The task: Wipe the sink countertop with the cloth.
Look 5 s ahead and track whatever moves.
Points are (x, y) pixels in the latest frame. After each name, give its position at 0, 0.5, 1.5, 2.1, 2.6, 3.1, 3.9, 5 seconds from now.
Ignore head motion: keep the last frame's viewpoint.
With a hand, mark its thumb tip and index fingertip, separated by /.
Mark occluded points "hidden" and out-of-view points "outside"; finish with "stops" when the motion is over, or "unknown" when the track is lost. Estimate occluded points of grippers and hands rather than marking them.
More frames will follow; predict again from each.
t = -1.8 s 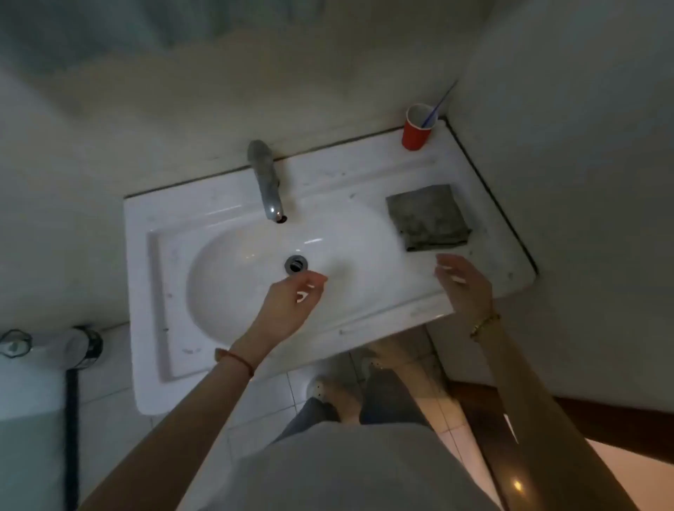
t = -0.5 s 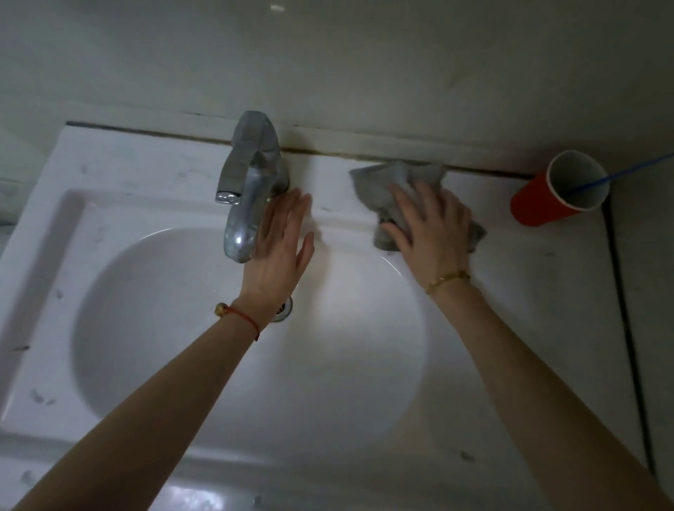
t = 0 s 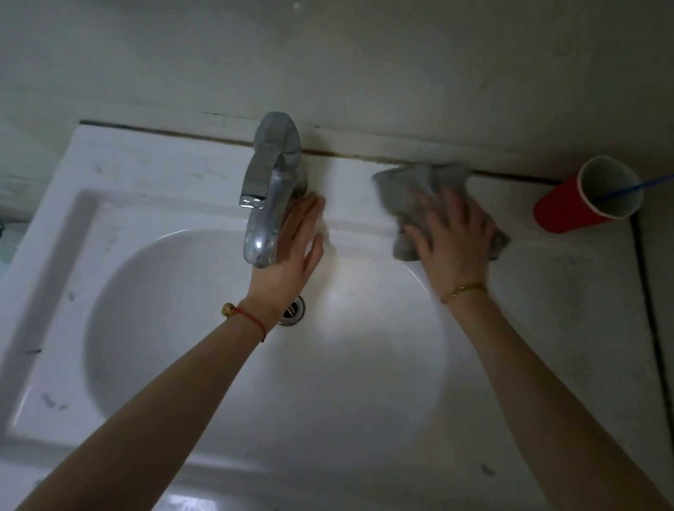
gray cloth: (430, 202) (467, 207) (424, 216) (471, 205) (456, 202) (461, 223) (429, 235) (542, 332)
left hand: (316, 233)/(315, 199) (338, 239)/(327, 199) (346, 241)/(344, 203) (343, 240)/(343, 202) (343, 241)/(343, 204) (346, 244)/(343, 203) (351, 247)/(347, 205) (462, 319)/(475, 280)
right hand: (408, 222)/(419, 191) (445, 217)/(458, 191) (396, 249)/(408, 206) (449, 225)/(462, 192) (429, 215)/(447, 187) (439, 249)/(447, 210) (420, 259)/(417, 230) (512, 332)/(535, 302)

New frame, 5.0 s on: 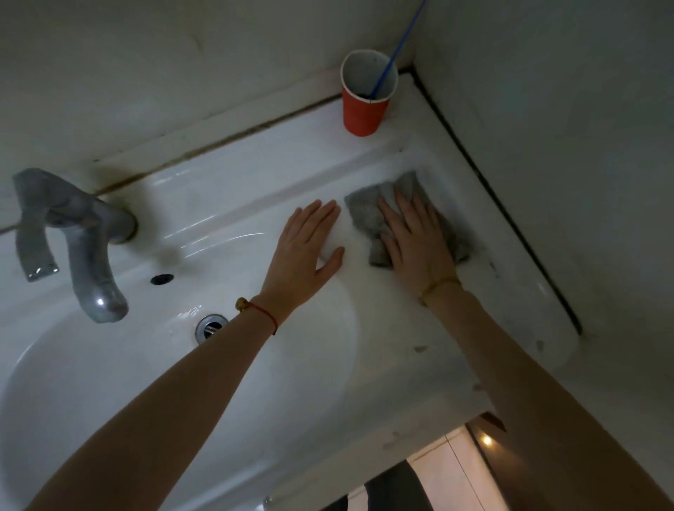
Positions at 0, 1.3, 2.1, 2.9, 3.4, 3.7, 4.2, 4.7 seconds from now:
gray cloth: (395, 218) (396, 187) (400, 212) (465, 240) (505, 288) (491, 262) (500, 275) (501, 336)
left hand: (341, 245)/(333, 207) (340, 244)/(333, 207) (340, 245)/(332, 208) (367, 254)/(364, 212) (405, 285)/(408, 242) stops
right hand: (384, 231)/(387, 196) (385, 192)/(393, 158) (386, 220)/(387, 186) (472, 253)/(474, 217) (491, 304)/(487, 268) (478, 270)/(467, 239) (488, 287)/(478, 256) (499, 338)/(490, 318)

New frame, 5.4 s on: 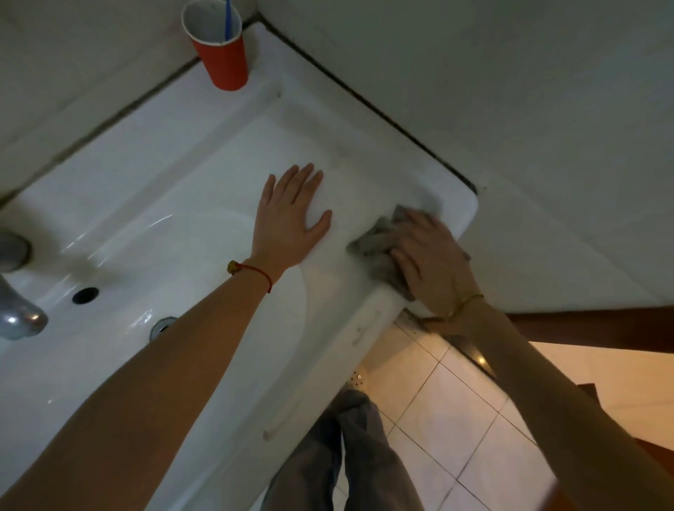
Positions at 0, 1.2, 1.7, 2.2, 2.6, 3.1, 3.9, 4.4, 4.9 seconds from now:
gray cloth: (392, 249) (377, 267) (415, 220) (390, 212) (350, 190) (360, 205) (334, 344) (294, 381) (289, 397)
left hand: (326, 209)/(315, 172) (325, 209)/(315, 171) (326, 209)/(315, 172) (323, 202)/(315, 167) (302, 198)/(288, 165) (301, 199)/(289, 165) (292, 369)/(297, 332) (291, 378)/(296, 334) (292, 379)/(295, 333)
right hand: (390, 248)/(385, 242) (386, 269)/(371, 257) (420, 216)/(415, 214) (391, 212)/(384, 201) (351, 190)/(340, 161) (374, 215)/(352, 182) (328, 359)/(331, 329) (300, 393)/(305, 355) (288, 409)/(294, 369)

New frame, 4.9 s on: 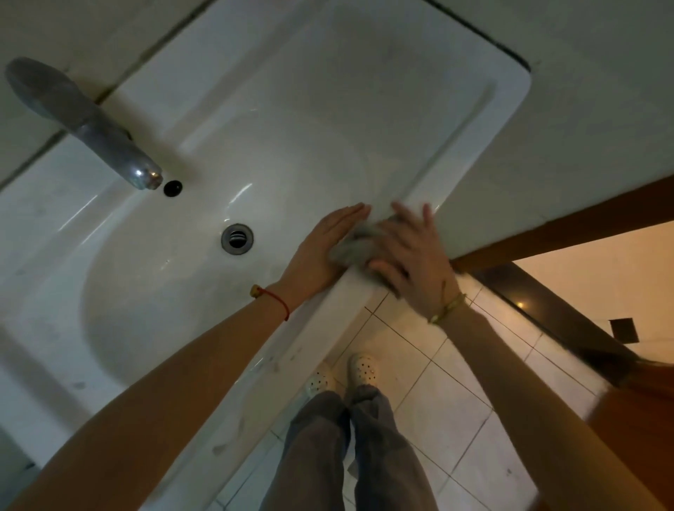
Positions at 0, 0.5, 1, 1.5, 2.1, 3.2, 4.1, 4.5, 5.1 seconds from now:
gray cloth: (369, 247) (429, 171) (451, 145) (465, 136) (470, 107) (414, 167) (288, 324) (295, 322) (242, 388)
left hand: (365, 244)/(362, 210) (362, 236)/(363, 206) (362, 239)/(364, 204) (374, 177)/(372, 145) (383, 146)/(373, 118) (358, 211)/(351, 182) (239, 381)/(245, 342) (240, 380)/(247, 346) (236, 395)/(249, 369)
right hand: (371, 250)/(369, 229) (423, 174)/(430, 159) (450, 147)/(455, 129) (461, 136)/(460, 121) (468, 109)/(466, 104) (411, 171)/(401, 168) (280, 324)/(292, 308) (285, 318)/(295, 300) (235, 390)/(243, 364)

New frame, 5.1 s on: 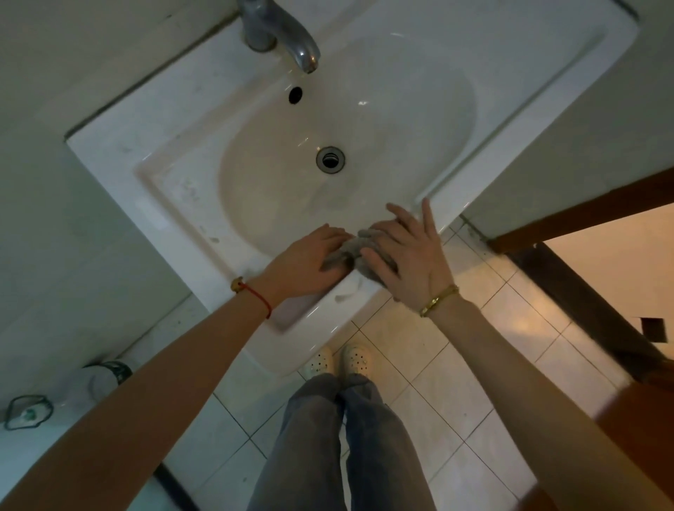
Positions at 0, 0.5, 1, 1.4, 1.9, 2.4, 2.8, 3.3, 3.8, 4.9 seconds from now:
gray cloth: (364, 254) (368, 259) (289, 315) (275, 305) (270, 320) (273, 307) (283, 293) (245, 254) (227, 232) (206, 208)
left hand: (356, 261)/(356, 253) (339, 261)/(343, 237) (234, 278)/(250, 253) (234, 275)/(250, 245) (234, 275)/(250, 245) (235, 275)/(249, 243) (234, 269)/(244, 235) (190, 261)/(160, 238) (187, 259)/(162, 234) (187, 256)/(158, 231)
right hand: (366, 247)/(361, 240) (369, 259)/(364, 242) (282, 324)/(288, 296) (269, 313)/(281, 291) (261, 333)/(273, 305) (266, 319)/(277, 295) (275, 302)/(282, 281) (244, 256)/(231, 231) (220, 237)/(210, 214) (206, 220)/(202, 198)

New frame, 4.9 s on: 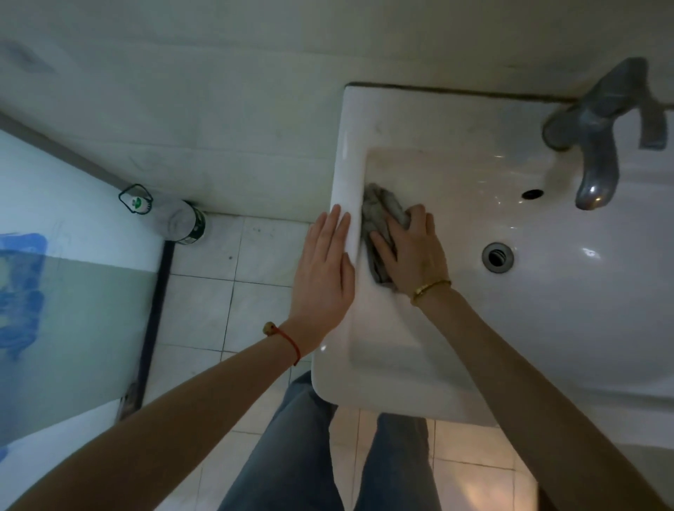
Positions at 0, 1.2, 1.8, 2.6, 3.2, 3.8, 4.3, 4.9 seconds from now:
gray cloth: (383, 224) (463, 127) (487, 128) (393, 131) (396, 141) (411, 144) (386, 138) (390, 200)
left hand: (343, 253)/(343, 216) (364, 204)/(336, 170) (364, 204)/(336, 169) (364, 206)/(336, 170) (364, 205)/(335, 170) (363, 205)/(336, 169) (364, 204)/(335, 169) (368, 203)/(335, 169)
right hand: (376, 234)/(386, 213) (451, 129)/(465, 120) (482, 125)/(501, 122) (381, 147)/(394, 121) (390, 154)/(400, 120) (411, 161)/(416, 120) (378, 158)/(382, 117) (390, 220)/(393, 189)

